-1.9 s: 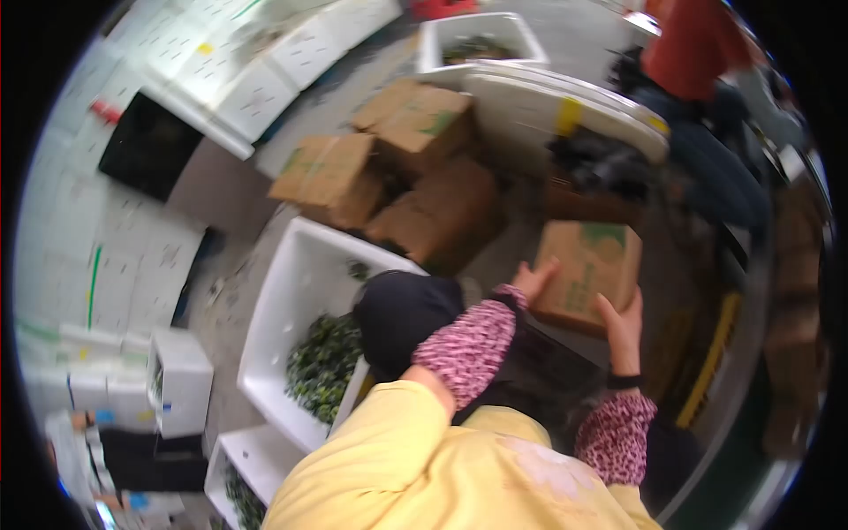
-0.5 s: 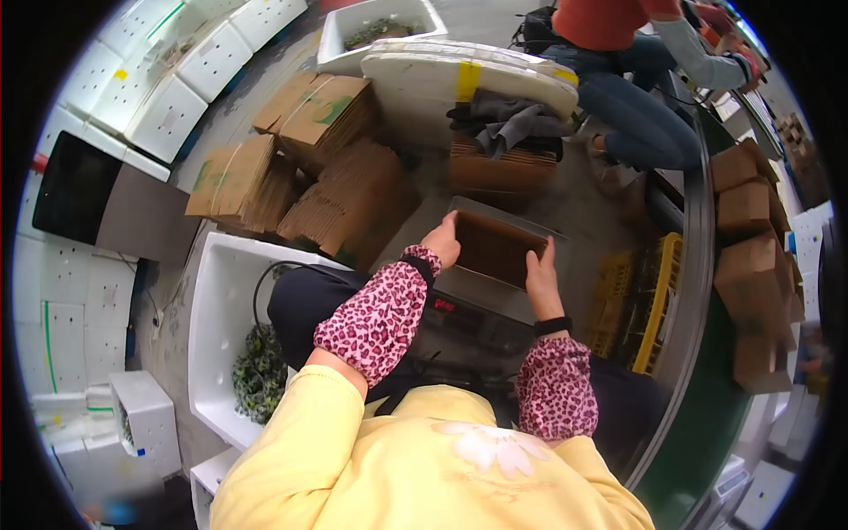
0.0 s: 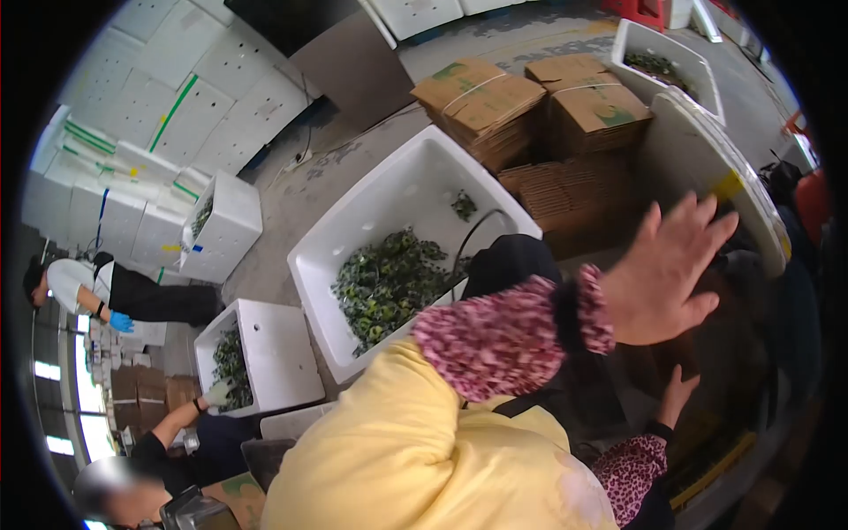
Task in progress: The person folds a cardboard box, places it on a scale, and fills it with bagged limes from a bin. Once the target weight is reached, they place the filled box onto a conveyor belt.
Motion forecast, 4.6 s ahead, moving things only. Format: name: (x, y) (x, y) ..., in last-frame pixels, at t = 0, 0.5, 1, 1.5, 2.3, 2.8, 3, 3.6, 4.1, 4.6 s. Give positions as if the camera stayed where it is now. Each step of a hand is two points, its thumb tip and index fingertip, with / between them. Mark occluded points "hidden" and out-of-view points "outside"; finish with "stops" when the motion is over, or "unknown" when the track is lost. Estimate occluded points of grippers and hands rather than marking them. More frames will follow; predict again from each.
handful of bagged green limes: hidden hidden (384, 308) (379, 298) (374, 268) (572, 168) (670, 309) (648, 341) hidden hidden
left hand: (702, 304)/(725, 217) (382, 331)/(390, 289) (379, 317)/(385, 298) (389, 322)/(393, 285) (386, 271)/(383, 255) (633, 196)/(647, 164) (705, 351)/(726, 333) (526, 132)/(516, 111) (450, 312)/(458, 270) (433, 268)/(435, 251)
right hand: (679, 365)/(699, 366) (686, 373)/(702, 370) (687, 381)/(703, 380) (686, 379)/(702, 378) (679, 376)/(697, 377) (696, 369)/(697, 377) (696, 371)/(696, 376) (685, 372)/(691, 365) (699, 376)/(701, 381) (697, 374)/(701, 381)

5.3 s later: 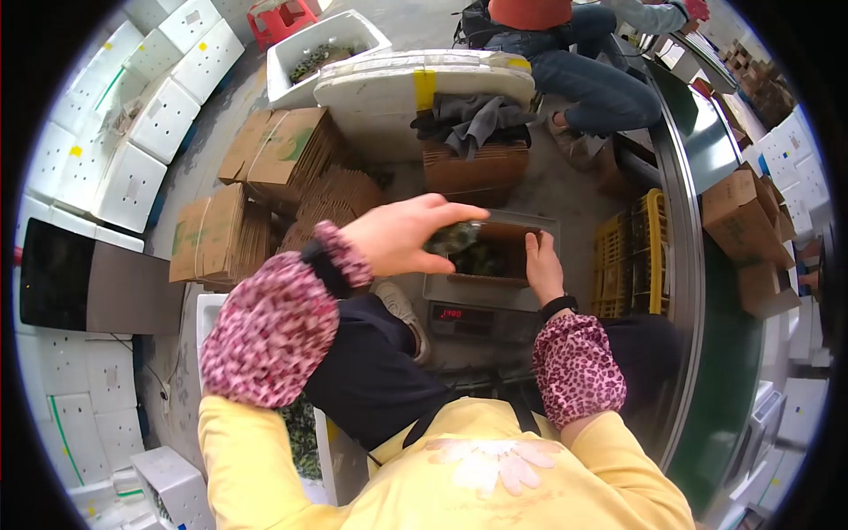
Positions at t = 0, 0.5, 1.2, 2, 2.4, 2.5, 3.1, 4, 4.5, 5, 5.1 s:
small brown cardboard box: (496, 252) (496, 252) (501, 256) (510, 253) (497, 239) (497, 239) (497, 239) (488, 259) (501, 257) (679, 219) (738, 236)
handful of bagged green limes: hidden hidden (319, 347) (483, 252) (478, 235) (478, 235) (478, 235) hidden hidden hidden hidden
left hand: (444, 267)/(482, 212) (236, 286)/(218, 270) (317, 353)/(302, 343) (492, 276)/(507, 242) (479, 238)/(482, 212) (491, 217)/(495, 191) outside (448, 250)/(440, 251) (467, 250)/(459, 233) (650, 193)/(647, 218) (729, 210)/(719, 235)
right hand: (532, 234)/(543, 231) (544, 238)/(546, 229) (557, 233)/(568, 231) (539, 235)/(542, 232) (549, 242)/(542, 243) (546, 242)/(540, 244) (548, 235)/(541, 239) (524, 264)/(525, 260) (543, 268)/(538, 272) (551, 260)/(531, 266) (555, 262)/(532, 271)

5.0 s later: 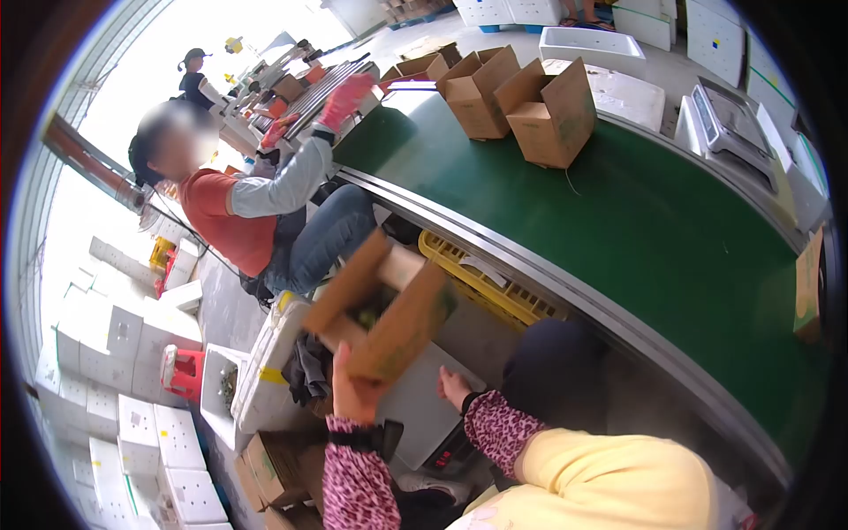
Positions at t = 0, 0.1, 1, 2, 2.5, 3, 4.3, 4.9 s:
small brown cardboard box: (380, 309) (406, 246) (546, 183) (546, 183) (546, 183) (546, 183) (546, 183) hidden
small brown cardboard box: hidden hidden hidden (375, 450) (395, 426) (378, 430) (388, 425) (393, 417)
left hand: (340, 346)/(375, 335) (358, 281)/(399, 273) (331, 473)/(311, 479) (383, 452)/(364, 446) (376, 443)/(374, 444) (371, 432)/(383, 429) (376, 435)/(369, 422) (366, 428)/(344, 411)
right hand: (438, 365)/(439, 380) (434, 370)/(433, 390) (432, 383)/(436, 396) (375, 450)/(376, 439) (399, 405)/(404, 411) (376, 452)/(389, 436) (376, 409)/(378, 399) (375, 427)/(370, 410)

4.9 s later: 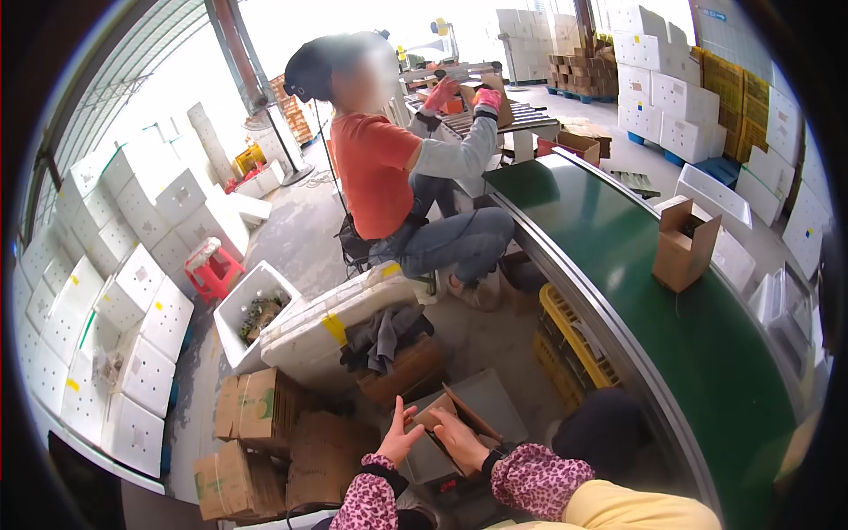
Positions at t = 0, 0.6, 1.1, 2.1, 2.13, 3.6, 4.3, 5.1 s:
small brown cardboard box: (454, 427) (446, 429) (451, 401) (463, 424) (465, 428) (488, 407) (487, 411) (488, 415)
left hand: (423, 425)/(402, 400) (442, 422)/(405, 406) (425, 423)/(432, 426) (447, 458)/(452, 445) (447, 457)/(452, 444) outside outside outside
right hand: (436, 428)/(434, 410) (445, 462)/(463, 421) (468, 418)/(498, 380) (485, 407)/(491, 397) (487, 407)/(491, 398) (515, 386)/(523, 380) stops

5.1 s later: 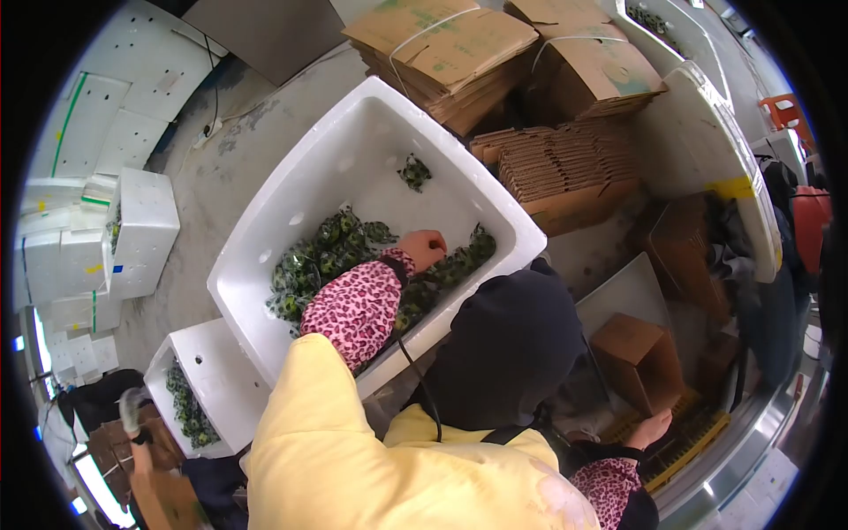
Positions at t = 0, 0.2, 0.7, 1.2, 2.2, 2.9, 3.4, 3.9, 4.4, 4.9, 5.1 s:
handful of bagged green limes: (457, 262) (457, 262) (450, 252) (724, 309) hidden hidden hidden hidden hidden hidden hidden
handful of bagged green limes: hidden hidden hidden hidden hidden hidden hidden hidden (410, 217) (642, 264) (652, 344)
left hand: (439, 259)/(447, 237) (449, 271)/(458, 240) (452, 272)/(451, 236) (684, 321)/(742, 288) (377, 212)/(365, 195) unknown

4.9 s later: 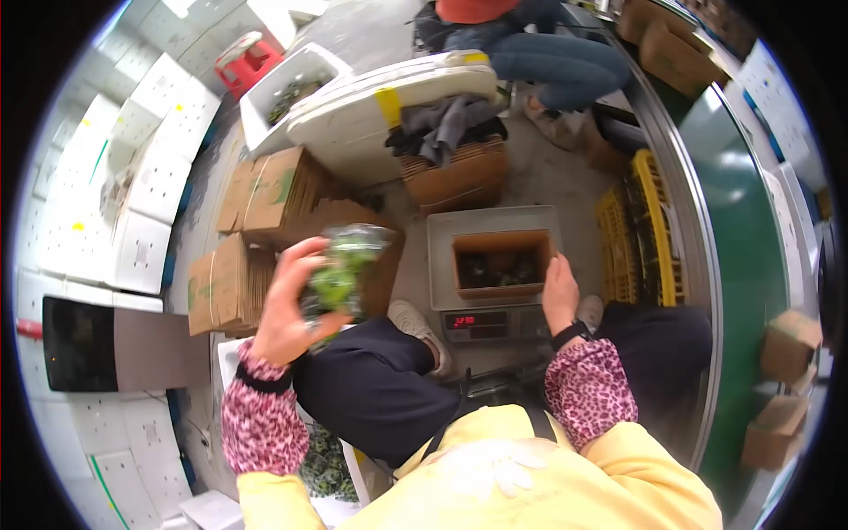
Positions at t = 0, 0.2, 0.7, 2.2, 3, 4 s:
handful of bagged green limes: (341, 276) (471, 258) (490, 274) (490, 274) hidden hidden
handful of bagged green limes: hidden hidden hidden (236, 349) (494, 281) hidden
left hand: (342, 310)/(334, 262) (477, 291)/(476, 256) (290, 261)/(282, 236) (247, 343)/(206, 336) (443, 285)/(452, 247) (447, 286)/(441, 281)
right hand: (556, 261)/(556, 252) (554, 261)/(554, 251) (553, 253)/(554, 247) (570, 242)/(563, 238) (569, 252)/(558, 248) (468, 285)/(464, 277)

